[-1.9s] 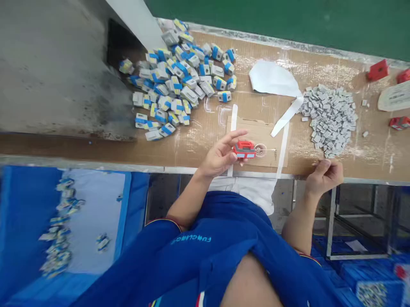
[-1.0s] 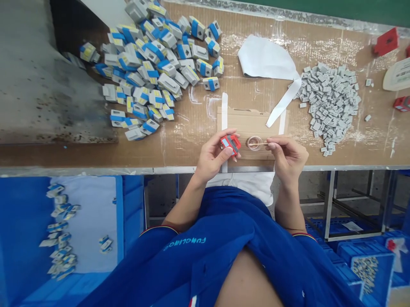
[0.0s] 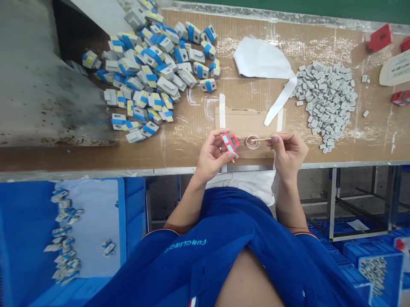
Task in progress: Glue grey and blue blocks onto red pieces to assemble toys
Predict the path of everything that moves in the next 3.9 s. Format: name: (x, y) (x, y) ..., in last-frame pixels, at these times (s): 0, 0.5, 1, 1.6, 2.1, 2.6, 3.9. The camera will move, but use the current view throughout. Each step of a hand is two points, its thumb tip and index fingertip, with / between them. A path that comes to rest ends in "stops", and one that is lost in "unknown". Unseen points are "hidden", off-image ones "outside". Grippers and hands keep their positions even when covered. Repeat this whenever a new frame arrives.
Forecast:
thin wooden glue stick: (261, 140) (263, 140) (244, 144) (242, 143) (261, 137) (261, 144) (261, 144)
right hand: (273, 136)/(272, 142) (276, 135)/(275, 141) (252, 140)/(254, 145) (244, 143)/(248, 150) (270, 135)/(271, 140) (275, 109)/(269, 108) (287, 111)/(278, 104)

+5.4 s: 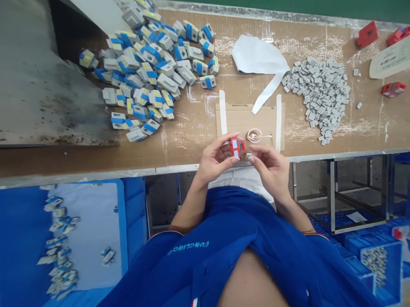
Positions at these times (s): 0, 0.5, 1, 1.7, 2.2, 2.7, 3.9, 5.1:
red toy body with blue windows: (237, 148) (238, 148) (237, 148) (240, 157) stops
small flat grey piece: (249, 156) (245, 150) (243, 147) (245, 161) (244, 163) (244, 163) (244, 162) hidden
left hand: (240, 163)/(238, 136) (242, 165)/(239, 136) (241, 163)/(238, 136) (240, 170)/(244, 146) (241, 168)/(246, 151) stops
right hand: (246, 157)/(245, 150) (243, 148)/(245, 150) (243, 148)/(240, 153) (243, 160)/(244, 164) (243, 161)/(249, 170) (244, 162)/(244, 168) (245, 165)/(249, 171) (245, 165)/(246, 170)

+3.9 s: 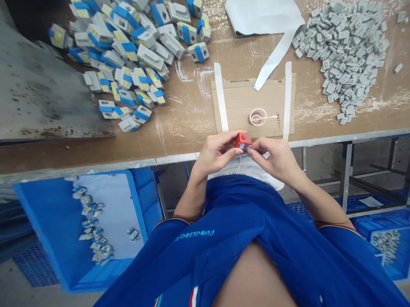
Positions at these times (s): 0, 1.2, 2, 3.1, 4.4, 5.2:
thin wooden glue stick: (267, 118) (267, 118) (265, 109) (269, 112) (258, 132) (258, 130)
right hand: (248, 151)/(253, 158) (248, 151)/(249, 157) (267, 111)/(268, 102) (276, 104)/(271, 111) (262, 132)/(257, 131) (262, 130)/(258, 129)

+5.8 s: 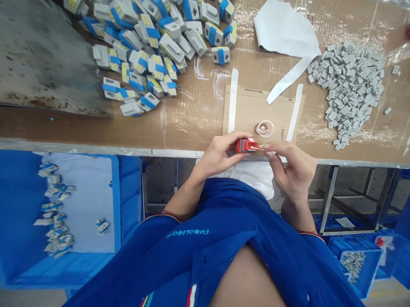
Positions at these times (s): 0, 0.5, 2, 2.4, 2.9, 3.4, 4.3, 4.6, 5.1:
red toy body with blue windows: (247, 146) (247, 146) (156, 164) (160, 157) (207, 158) (225, 158) (242, 149) (242, 150) (246, 152)
thin wooden glue stick: (260, 149) (261, 148) (275, 132) stops
grey block with blue and yellow markings: (149, 101) (149, 101) (149, 100) (180, 113) (239, 155) (263, 154) (253, 156) (250, 160) (253, 168)
left hand: (250, 158)/(253, 139) (248, 158)/(254, 139) (163, 174)/(164, 150) (164, 165)/(166, 143) (200, 167)/(218, 139) (224, 170)/(236, 142) (244, 164)/(247, 137) (244, 165)/(248, 142) (255, 185)/(258, 139)
right hand: (264, 154)/(260, 151) (269, 152)/(262, 149) (151, 114)/(135, 99) (183, 117)/(171, 117) (238, 170)/(235, 141) (259, 171)/(260, 142) (250, 162)/(245, 139) (245, 165)/(240, 147) (250, 175)/(253, 128)

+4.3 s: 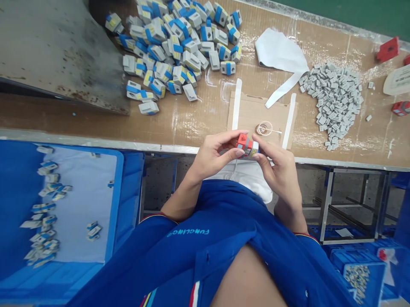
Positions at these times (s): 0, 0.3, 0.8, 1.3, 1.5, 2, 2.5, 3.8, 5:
red toy body with blue windows: (245, 143) (244, 144) (248, 144) (255, 144) (257, 148) (254, 146) (256, 148) (255, 145) (241, 149)
small flat grey piece: hidden hidden (253, 151) (255, 153) (255, 158) (252, 155) (254, 158) (252, 155) (239, 158)
grey block with blue and yellow markings: (254, 148) (252, 152) (255, 157) (255, 161) (255, 166) (252, 163) (254, 166) (250, 163) (238, 166)
left hand: (247, 155)/(249, 134) (247, 156)/(249, 138) (256, 173)/(259, 132) (253, 173)/(257, 136) (253, 176)/(261, 141) (247, 173)/(253, 136) (246, 170)/(254, 136) (242, 170)/(253, 134) (233, 176)/(240, 136)
right hand: (252, 154)/(247, 134) (247, 156)/(242, 142) (252, 163)/(254, 124) (256, 168)/(259, 132) (258, 177)/(259, 140) (254, 171)/(257, 140) (256, 171)/(260, 140) (253, 169)/(263, 136) (244, 169)/(249, 138)

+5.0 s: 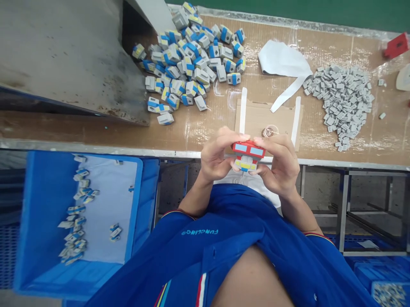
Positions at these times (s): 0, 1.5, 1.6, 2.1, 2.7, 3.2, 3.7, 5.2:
left hand: (242, 177)/(246, 139) (248, 176)/(255, 138) (249, 177)/(255, 140) (245, 177)/(253, 140) (245, 175)/(251, 140) (241, 174)/(250, 140) (239, 175)/(248, 139) (236, 177)/(247, 143)

